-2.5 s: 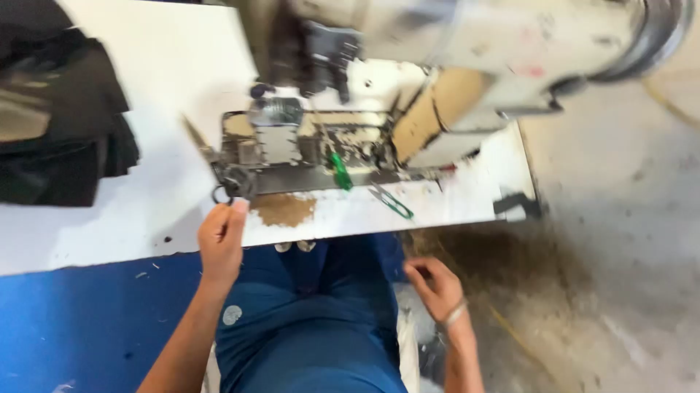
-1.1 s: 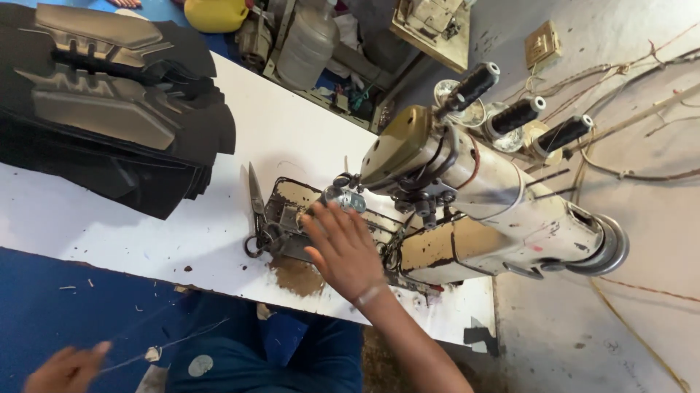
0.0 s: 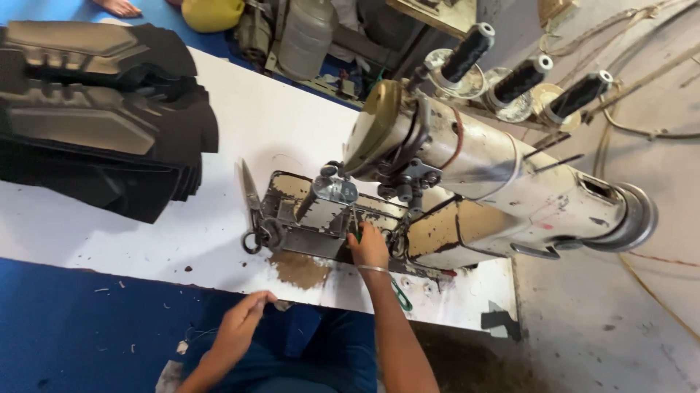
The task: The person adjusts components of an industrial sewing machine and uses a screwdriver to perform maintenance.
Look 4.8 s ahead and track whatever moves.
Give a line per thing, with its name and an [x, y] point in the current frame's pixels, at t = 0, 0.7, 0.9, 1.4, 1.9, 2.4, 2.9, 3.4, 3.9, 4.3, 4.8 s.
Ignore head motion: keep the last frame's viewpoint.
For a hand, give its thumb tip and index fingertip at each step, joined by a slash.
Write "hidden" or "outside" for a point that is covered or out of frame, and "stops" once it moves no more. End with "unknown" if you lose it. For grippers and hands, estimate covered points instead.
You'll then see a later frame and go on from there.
large metal scissors: [257, 213] [257, 213] [257, 213] [297, 279] [271, 274] [263, 246] stops
long green-handled screwdriver: [354, 213] [340, 221] [336, 230] stops
loose strand of thread: hidden hidden [224, 319] [216, 320] [205, 324] hidden hidden hidden hidden hidden hidden
left hand: [262, 304]/[272, 300] [231, 315]/[242, 308] [203, 315]/[213, 308] [190, 305]/[200, 296] [160, 326]/[171, 315] [201, 362]/[198, 332] [173, 337]/[173, 333] outside outside/[242, 388] [314, 367]/[312, 356] [288, 330]/[291, 327]
right hand: [348, 236]/[366, 223] [344, 252]/[354, 240] [275, 249]/[281, 238] [296, 301]/[301, 309] [274, 301]/[288, 301] [310, 291]/[318, 284] [364, 296]/[371, 288] [331, 315]/[336, 309] [357, 312]/[360, 307] [346, 342]/[349, 337] [314, 307]/[318, 305]

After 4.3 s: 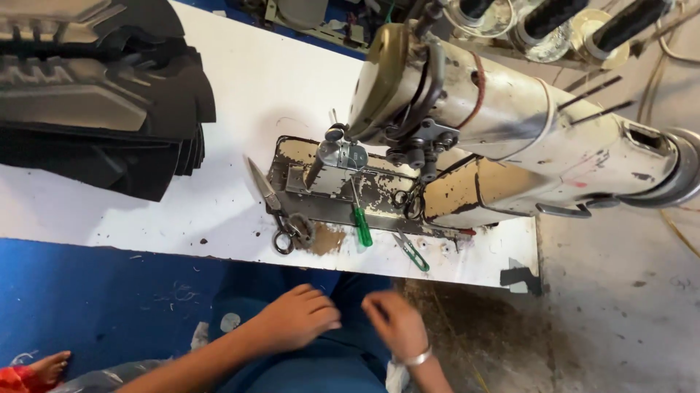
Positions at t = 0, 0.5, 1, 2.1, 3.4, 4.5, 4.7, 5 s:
left hand: [335, 330]/[331, 319] [307, 295]/[309, 292] [295, 269]/[300, 268] [295, 286]/[296, 282] [319, 306]/[319, 295] [320, 291]/[324, 288] [319, 293]/[326, 293] [316, 296]/[326, 301]
right hand: [367, 305]/[370, 300] [332, 272]/[336, 269] [335, 276]/[337, 273] [413, 264]/[416, 261] [442, 284]/[447, 283] [339, 303]/[343, 289] [332, 310]/[336, 296] [329, 314]/[332, 303]

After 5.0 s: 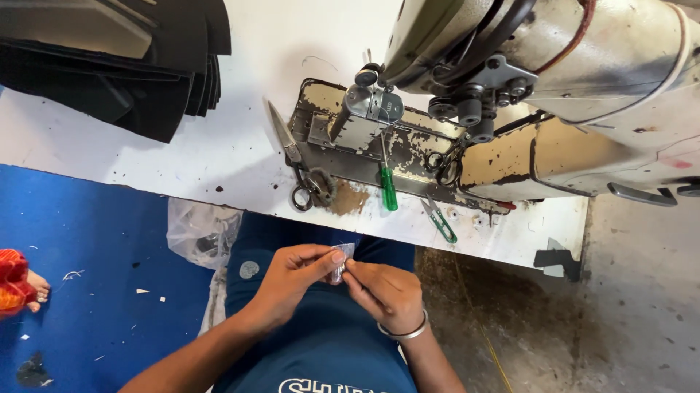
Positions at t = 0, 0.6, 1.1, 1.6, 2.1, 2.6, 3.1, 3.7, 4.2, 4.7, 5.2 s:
small clear needle packet: [340, 262] [339, 271] [327, 270] [330, 275] [330, 274] [326, 271] [324, 273] [322, 268] [338, 260] [343, 258] [337, 262]
left hand: [335, 258]/[345, 264] [331, 264]/[341, 265] [320, 265]/[330, 271] [319, 273]/[333, 275] [319, 273]/[332, 273] [316, 265]/[326, 263] [316, 271]/[326, 268] [318, 273]/[324, 268] [328, 271]/[328, 262] [331, 277]/[338, 266] [327, 276]/[329, 270]
right hand: [349, 279]/[353, 267] [345, 288]/[346, 274] [334, 285]/[330, 273] [335, 289]/[337, 281] [334, 285]/[338, 278] [331, 283]/[334, 271] [325, 283]/[329, 273] [329, 279]/[330, 267] [346, 261]/[343, 259] [351, 260]/[353, 256] [347, 259]/[347, 255]

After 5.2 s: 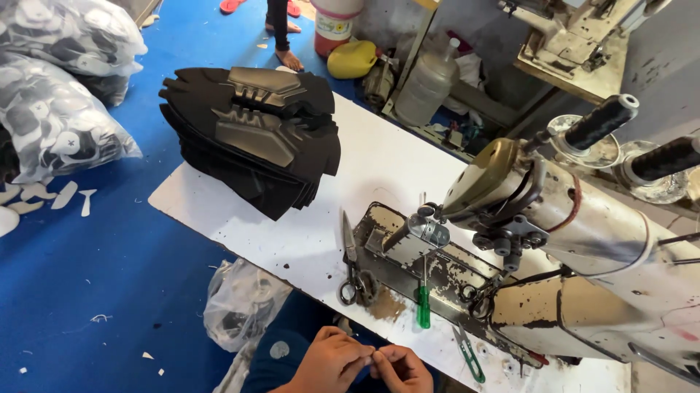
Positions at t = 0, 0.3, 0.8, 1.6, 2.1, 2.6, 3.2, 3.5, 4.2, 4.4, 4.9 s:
long green-handled screwdriver: [424, 270] [424, 270] [424, 270] [424, 270] [424, 270] [424, 270] [427, 267] [446, 305] [442, 324] [445, 325] [452, 326]
small clear needle packet: [372, 354] [371, 354] [370, 357] [366, 368] [324, 237] [328, 246] stops
sewing machine needle: hidden hidden hidden [402, 359] [391, 362] [389, 341] [369, 313] [382, 333] hidden hidden hidden
left hand: [365, 360]/[368, 355] [364, 361]/[365, 359] [363, 365]/[365, 363] [360, 372]/[362, 369] [328, 245]/[327, 235] [382, 353]/[385, 338] [364, 310]/[370, 308] [373, 313]/[381, 314] [450, 245]/[459, 236] stops
right hand: [378, 357]/[379, 353] [379, 357]/[379, 354] [378, 360]/[378, 357] [409, 358]/[409, 355] [409, 357]/[405, 356] [400, 344]/[394, 344] [421, 305]/[431, 300] [440, 371]/[431, 375] outside outside outside

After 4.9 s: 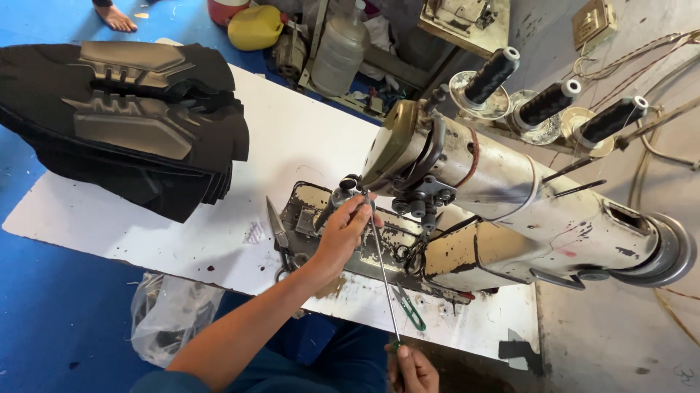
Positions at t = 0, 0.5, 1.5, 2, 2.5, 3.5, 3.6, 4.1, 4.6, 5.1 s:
long green-handled screwdriver: [386, 284] [401, 285] [409, 289] [405, 283] [411, 288] [409, 287] [408, 284] [394, 274] [363, 252] [360, 244]
sewing machine needle: hidden hidden hidden hidden hidden [366, 209] [358, 218] [288, 252] [303, 272] [327, 285]
left hand: [368, 208]/[374, 197] [367, 206]/[377, 201] [367, 209]/[380, 205] [371, 207]/[380, 194] [369, 204]/[381, 209] [369, 212]/[373, 215] [353, 221]/[359, 224] [279, 260]/[291, 251] [291, 274]/[308, 276] [314, 290]/[319, 286]
right hand: [404, 350]/[389, 352] [424, 353]/[431, 340] [433, 358]/[442, 340] [429, 348]/[426, 335] [435, 349]/[431, 343] [446, 341]/[431, 349] [450, 335]/[428, 353] [397, 325]/[387, 325] [360, 282]/[372, 274] [332, 310]/[330, 302]

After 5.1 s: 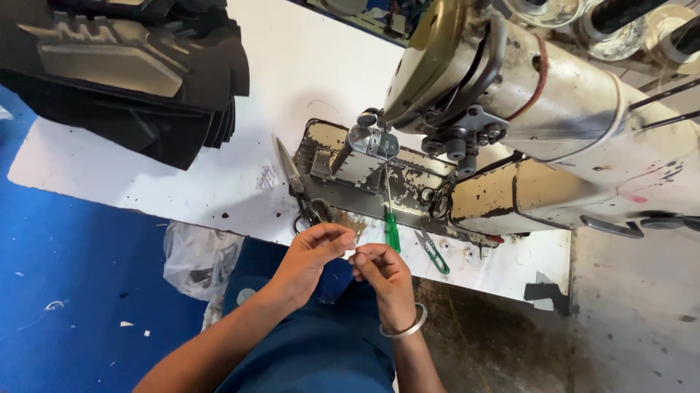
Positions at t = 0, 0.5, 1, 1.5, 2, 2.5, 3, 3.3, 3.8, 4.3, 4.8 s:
sewing machine needle: [353, 250] [357, 257] [357, 228] [393, 144] [391, 139] [390, 153] [406, 135] [404, 130] [382, 127] [395, 128] hidden
sewing machine needle: [357, 235] [360, 238] [294, 187] hidden hidden hidden hidden hidden hidden hidden hidden
left hand: [344, 240]/[348, 236] [351, 247]/[354, 245] [289, 194]/[290, 188] [248, 178]/[244, 178] [246, 177]/[242, 176] stops
right hand: [362, 259]/[360, 251] [363, 261]/[368, 255] [355, 241]/[373, 236] [390, 147]/[408, 157] [386, 145]/[406, 157] [388, 157]/[407, 145] [407, 143]/[422, 142] [406, 139]/[418, 138] [386, 132]/[380, 135] [399, 134]/[406, 132] [387, 139]/[389, 140]

